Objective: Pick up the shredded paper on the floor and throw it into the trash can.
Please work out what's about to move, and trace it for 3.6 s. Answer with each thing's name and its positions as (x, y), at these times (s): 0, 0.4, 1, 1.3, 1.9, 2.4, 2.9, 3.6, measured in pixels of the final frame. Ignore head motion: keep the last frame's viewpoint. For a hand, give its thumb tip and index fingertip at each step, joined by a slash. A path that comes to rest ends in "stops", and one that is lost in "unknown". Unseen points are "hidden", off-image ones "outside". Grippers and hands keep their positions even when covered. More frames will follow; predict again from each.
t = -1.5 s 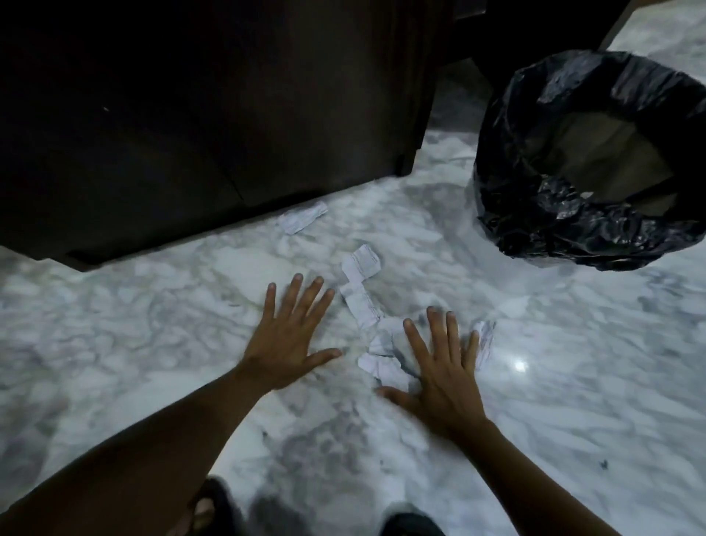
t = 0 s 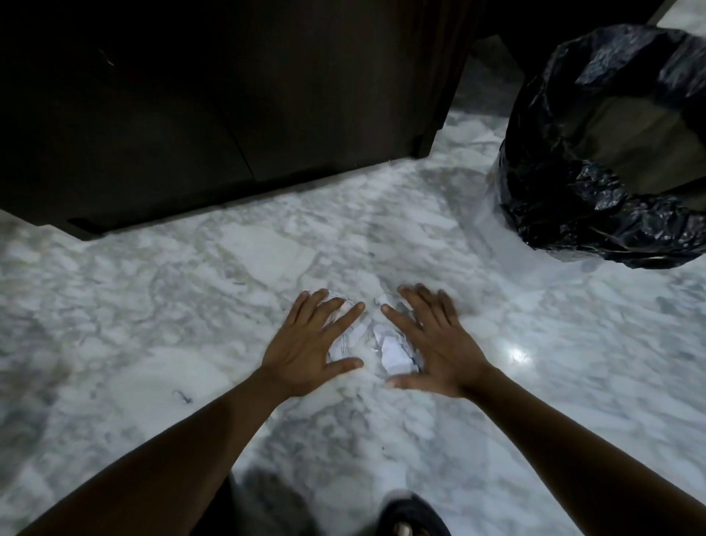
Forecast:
bunch of white paper scraps: (346, 332) (339, 336) (324, 343) (316, 348) (193, 388) hidden hidden (511, 147)
bunch of white paper scraps: (396, 348) (389, 343) hidden hidden hidden hidden hidden outside
left hand: (361, 360)/(358, 304) (351, 338)/(341, 333) (351, 359)/(337, 355) (323, 340)/(323, 330) (200, 390)/(197, 372) (256, 393)/(224, 366) (262, 395)/(262, 397) (549, 126)/(530, 144)
right hand: (386, 381)/(384, 305) (381, 343)/(386, 333) (376, 351)/(384, 351) (387, 351)/(379, 346) (386, 350)/(378, 345) (366, 362)/(376, 350) (368, 358)/(384, 362) outside

